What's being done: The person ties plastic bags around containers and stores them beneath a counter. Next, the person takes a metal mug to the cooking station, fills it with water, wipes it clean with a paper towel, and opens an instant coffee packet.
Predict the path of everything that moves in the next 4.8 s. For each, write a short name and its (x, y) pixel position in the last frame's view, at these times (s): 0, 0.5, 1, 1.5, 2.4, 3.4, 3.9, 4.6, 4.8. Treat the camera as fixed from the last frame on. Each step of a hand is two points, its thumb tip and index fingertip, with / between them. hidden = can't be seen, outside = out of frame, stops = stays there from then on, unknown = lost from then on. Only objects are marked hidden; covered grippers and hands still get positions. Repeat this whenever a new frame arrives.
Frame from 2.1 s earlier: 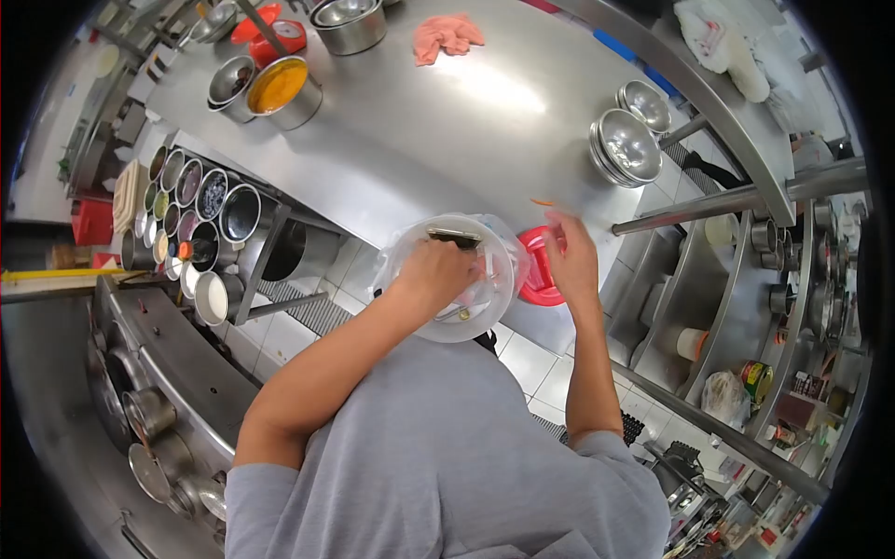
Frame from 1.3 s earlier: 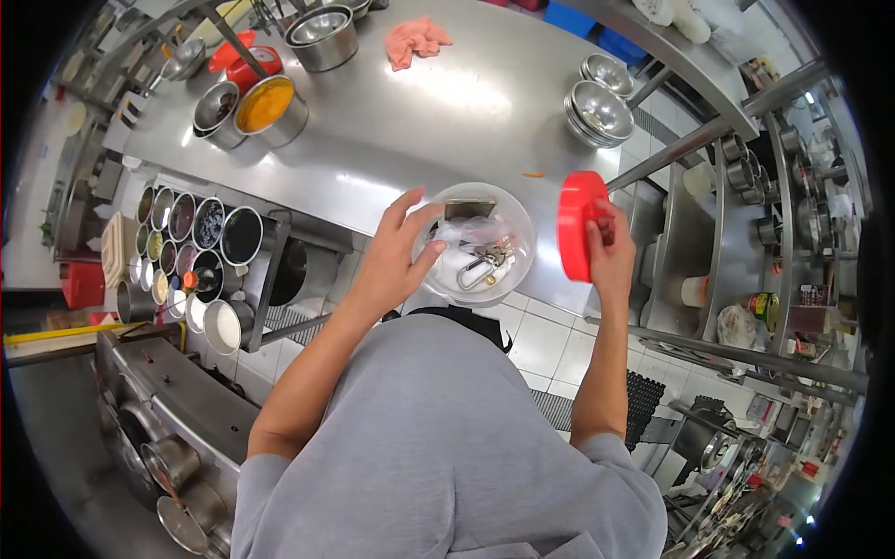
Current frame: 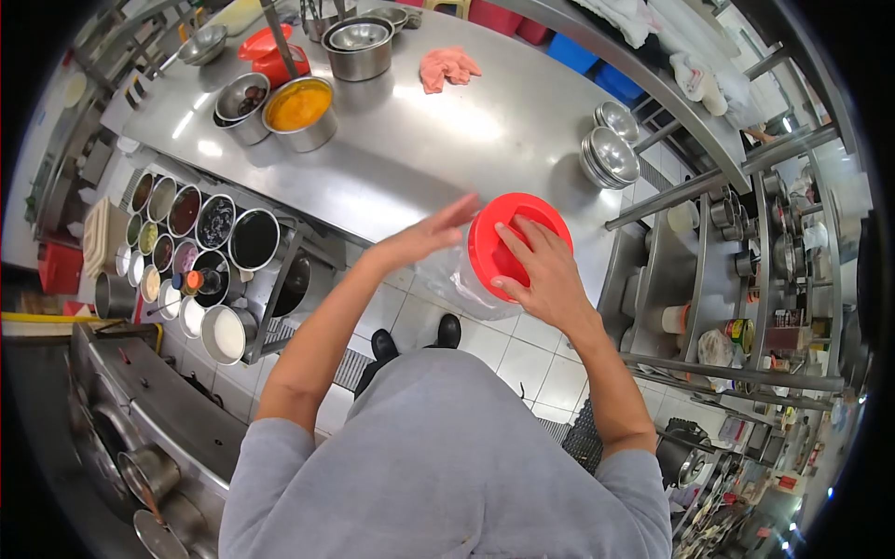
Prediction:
red round plastic lid: (519, 246) (525, 237) (532, 234) (542, 234) stops
clear plastic container with metal tools: (481, 273) (491, 267) (515, 255) (538, 258) stops
translucent plastic bag: (450, 279) (468, 279) (489, 286) (490, 282) (580, 261) (584, 255) (570, 237) (542, 239) (536, 242)
left hand: (465, 243)/(468, 195) (503, 285)/(492, 206) (502, 285)/(500, 198) (446, 237)/(427, 192) (525, 144)/(527, 129) (599, 180)/(577, 183) (517, 182)/(508, 174) (528, 186)/(521, 196) (528, 211)/(514, 212)
right hand: (496, 284)/(504, 230) (484, 273)/(496, 221) (519, 290)/(527, 242) (587, 261)/(605, 238) (633, 225)/(632, 221) (548, 229)/(540, 199) (610, 229)/(601, 232) (548, 215)/(545, 185) (547, 207)/(538, 191)

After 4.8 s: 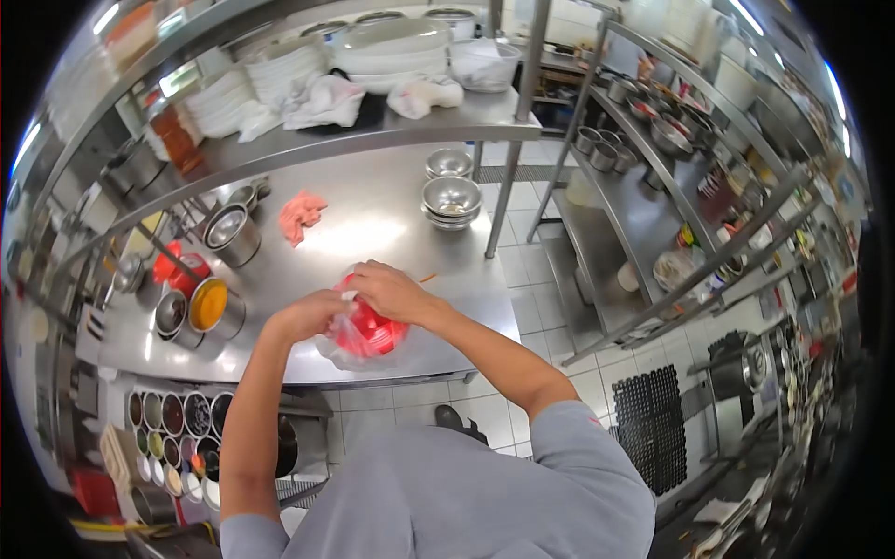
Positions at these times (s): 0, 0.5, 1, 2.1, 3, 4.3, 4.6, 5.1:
red round plastic lid: (369, 320) (369, 320) (369, 320) (369, 320) (369, 320) (346, 415) (317, 398) (268, 368)
clear plastic container with metal tools: (368, 333) (368, 333) (368, 333) (368, 333) (368, 333) (342, 438) (309, 408) hidden
translucent plastic bag: (358, 324) (356, 324) (368, 314) (346, 325) (339, 323) (345, 433) (314, 404) hidden
left hand: (353, 304)/(354, 309) (354, 296)/(356, 305) (336, 305)/(327, 303) (326, 277)/(336, 284) (325, 287)/(327, 294) (416, 517)/(413, 514) (420, 522)/(416, 519) (412, 510)/(408, 509)
right hand: (364, 292)/(351, 286) (373, 307)/(364, 299) (419, 312)/(417, 306) (339, 291)/(329, 269) (336, 289)/(334, 282) (349, 412)/(348, 411) (323, 395)/(319, 386) (266, 359)/(265, 354)

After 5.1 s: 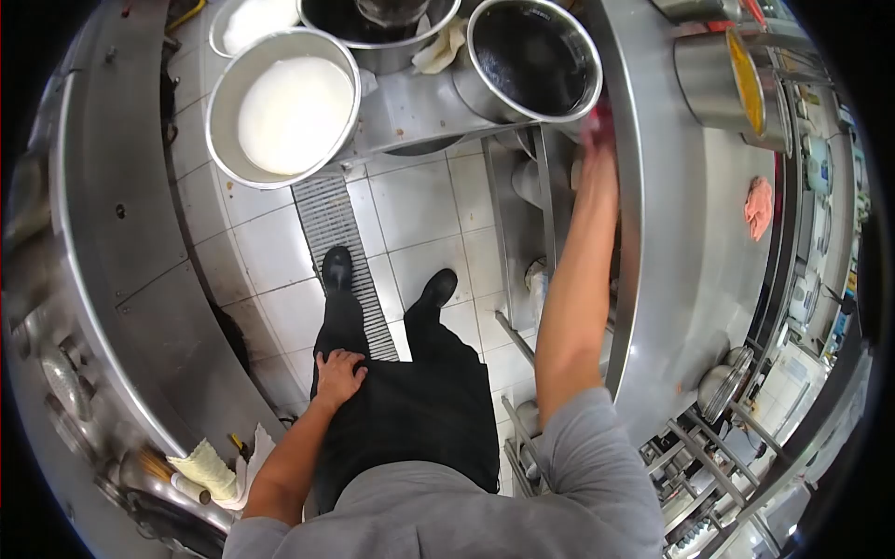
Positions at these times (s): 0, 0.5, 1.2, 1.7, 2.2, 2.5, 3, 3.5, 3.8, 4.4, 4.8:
blue round plastic lid: hidden hidden hidden hidden hidden hidden hidden (561, 336) (693, 500) (733, 449) (743, 433)
clear plastic container with cloth and packets: hidden hidden hidden hidden hidden hidden hidden (535, 344) (683, 521) (724, 470) (739, 450)
translucent plastic bag: hidden hidden hidden hidden hidden hidden hidden (543, 339) (692, 516) (734, 467) (739, 454)
left hand: (364, 371)/(360, 358) (357, 351)/(355, 342) (352, 292)/(346, 285) (360, 288)/(355, 283) (353, 316)/(348, 310) (352, 323)/(348, 315) (358, 334)/(357, 317) (421, 428)/(437, 418) outside (744, 460)/(748, 455) (737, 448)/(739, 445)
right hand: (611, 123)/(608, 112) (581, 170)/(590, 154) (611, 180)/(618, 179) (620, 185)/(629, 184) (641, 170)/(653, 169) (635, 194)/(649, 193) (590, 223)/(605, 231) (530, 393)/(553, 384) (643, 547)/(671, 547) (709, 484)/(719, 477) (729, 467)/(737, 467)

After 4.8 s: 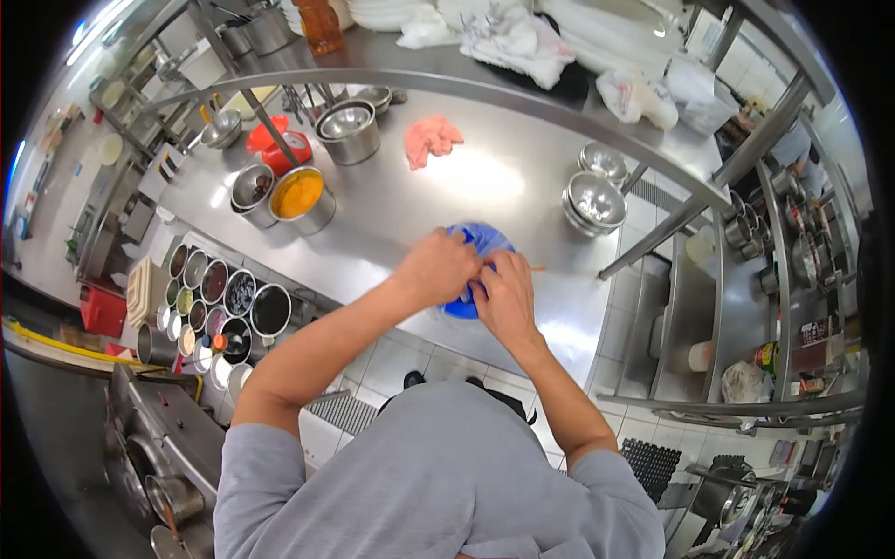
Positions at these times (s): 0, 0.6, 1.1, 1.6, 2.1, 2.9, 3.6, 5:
translucent plastic bag: (470, 270) (446, 267) (452, 256) (465, 253) (479, 250) (470, 251) (486, 264) (399, 287)
left hand: (460, 274)/(462, 269) (444, 246)/(444, 240) (442, 253)/(449, 247) (465, 244)/(462, 236) (470, 236)/(466, 233) (465, 230)/(466, 223) (477, 283)/(471, 271) (411, 223)/(434, 230)
right hand: (478, 284)/(478, 275) (472, 268)/(472, 259) (466, 261)/(468, 256) (471, 255)/(476, 247) (490, 252)/(495, 247) (504, 244)/(500, 249) (504, 248)/(499, 236) (526, 298)/(518, 286)

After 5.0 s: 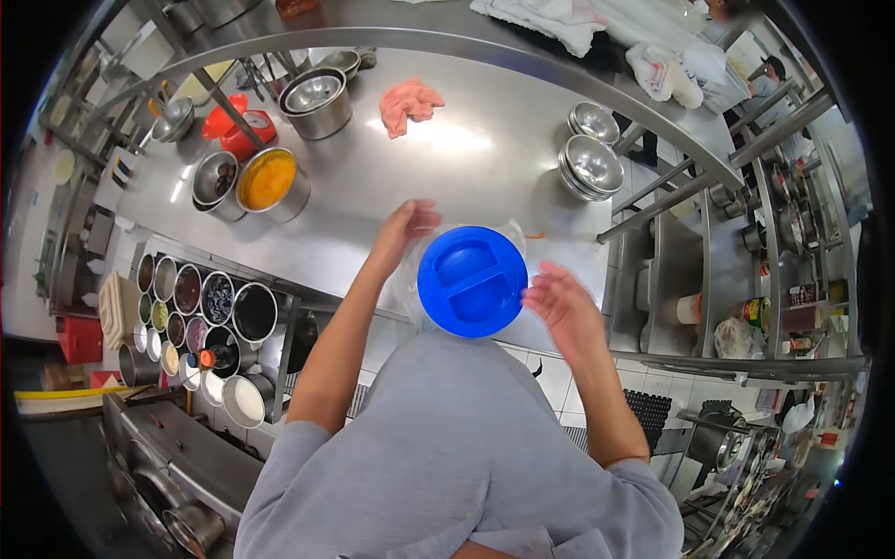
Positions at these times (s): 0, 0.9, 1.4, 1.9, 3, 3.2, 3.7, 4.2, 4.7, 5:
blue round plastic lid: (471, 281) (589, 271) (539, 295) (539, 295) (546, 257) (460, 245) (426, 254) (439, 253) (442, 247) (430, 243)
clear plastic container with cloth and packets: (463, 289) (463, 289) (453, 282) (443, 276) (433, 262) (422, 268) (413, 269) (435, 264) (436, 268) (426, 263)
translucent plastic bag: (413, 277) (413, 277) (413, 277) (413, 277) (413, 277) (379, 268) (375, 263) (387, 253) (414, 292) (423, 287)
red instant coffee packet: hidden (459, 264) (451, 265) (448, 253) (520, 259) stops
left hand: (410, 202)/(434, 208) (418, 199)/(429, 190) (426, 253)/(436, 233) (410, 247)/(415, 227) (393, 304)/(371, 230) (411, 311)/(399, 240) (407, 310)/(398, 229) (434, 315)/(415, 229) (419, 300)/(407, 234) (396, 318)/(400, 309)
right hand: (556, 283)/(543, 269) (586, 256)/(593, 257) (478, 272)/(469, 268) (469, 250)/(452, 239) (547, 250)/(549, 220) (451, 245)/(434, 218) (416, 256)/(394, 232) (418, 260)/(411, 228) (437, 271)/(446, 233) (470, 181)/(459, 171)

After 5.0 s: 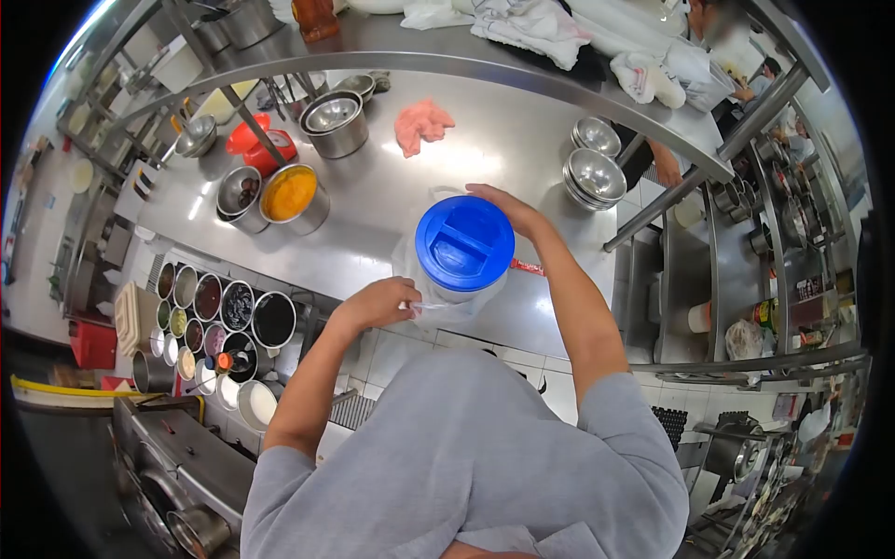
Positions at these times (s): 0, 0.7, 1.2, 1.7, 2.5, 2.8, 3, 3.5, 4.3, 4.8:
translucent plastic bag: (436, 291) (430, 246) (448, 226) (464, 236) (424, 259) (420, 268) (426, 265) (448, 256) (426, 257) (411, 258)
left hand: (411, 318)/(415, 311) (420, 203)/(425, 199) (441, 193)/(448, 171) (384, 246)/(395, 218) (419, 224)/(417, 243) (424, 244)/(415, 249) (425, 235)/(421, 238) (404, 238)/(404, 242) (401, 211)/(408, 222) (400, 223)/(399, 238)
right hand: (479, 192)/(469, 184) (478, 165)/(484, 170) (456, 211)/(451, 183) (481, 231)/(482, 230) (432, 234)/(418, 213) (434, 238)/(424, 229) (438, 245)/(437, 225) (473, 245)/(474, 240) (414, 216)/(418, 211) (406, 232)/(395, 211)

